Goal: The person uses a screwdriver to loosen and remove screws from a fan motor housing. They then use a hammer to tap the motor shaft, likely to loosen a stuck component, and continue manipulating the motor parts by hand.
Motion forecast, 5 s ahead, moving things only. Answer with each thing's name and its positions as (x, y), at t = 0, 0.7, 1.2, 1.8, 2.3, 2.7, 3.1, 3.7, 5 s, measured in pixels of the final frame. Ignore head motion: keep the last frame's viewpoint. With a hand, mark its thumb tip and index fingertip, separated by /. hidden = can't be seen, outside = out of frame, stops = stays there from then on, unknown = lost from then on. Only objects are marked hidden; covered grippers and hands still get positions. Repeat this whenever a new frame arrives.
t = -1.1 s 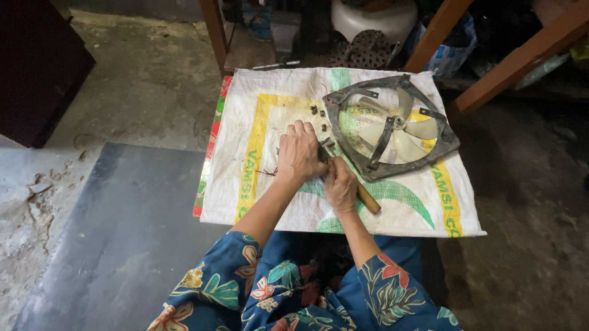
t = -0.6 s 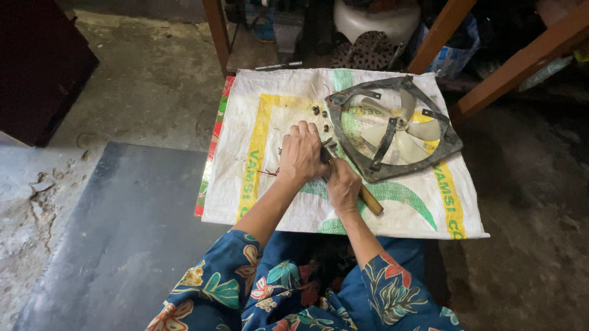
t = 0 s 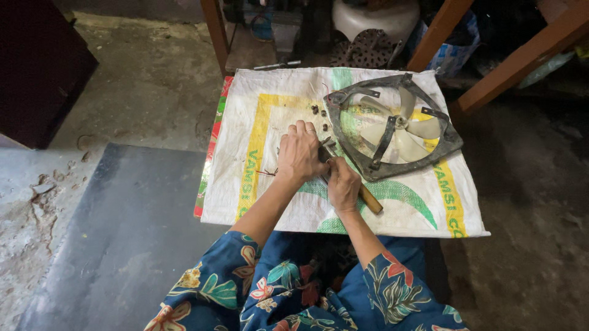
round black fan motor: (314, 158) (314, 159) (314, 158) (313, 158) (313, 158) (315, 160) (306, 159) (305, 162) (301, 175)
left hand: (328, 164)/(307, 132) (326, 166)/(306, 133) (328, 166)/(304, 132) (329, 166)/(304, 131) (330, 166)/(303, 130) (325, 164)/(307, 134) (311, 149)/(296, 137) (295, 161)/(307, 144) (287, 192)/(317, 138)
right hand: (332, 161)/(332, 163) (331, 161)/(331, 164) (331, 162)/(336, 158) (334, 163)/(336, 166) (334, 163)/(334, 166) (332, 162)/(334, 167) (335, 162)/(335, 166) (336, 166)/(335, 163) (294, 184)/(324, 162)

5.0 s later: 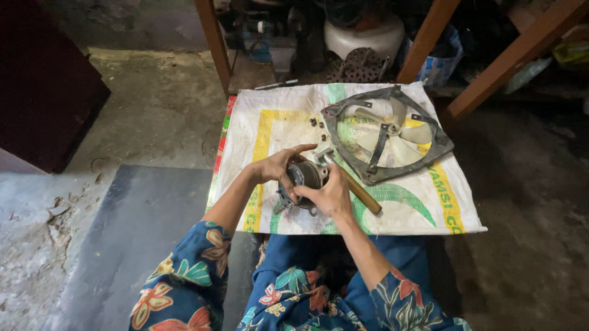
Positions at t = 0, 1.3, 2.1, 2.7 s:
round black fan motor: (303, 181) (311, 160) stops
left hand: (291, 197)/(316, 147) (299, 164)/(305, 135) stops
right hand: (297, 190)/(324, 169) (323, 158)/(331, 137) (323, 167)/(334, 143) (319, 168)/(320, 150)

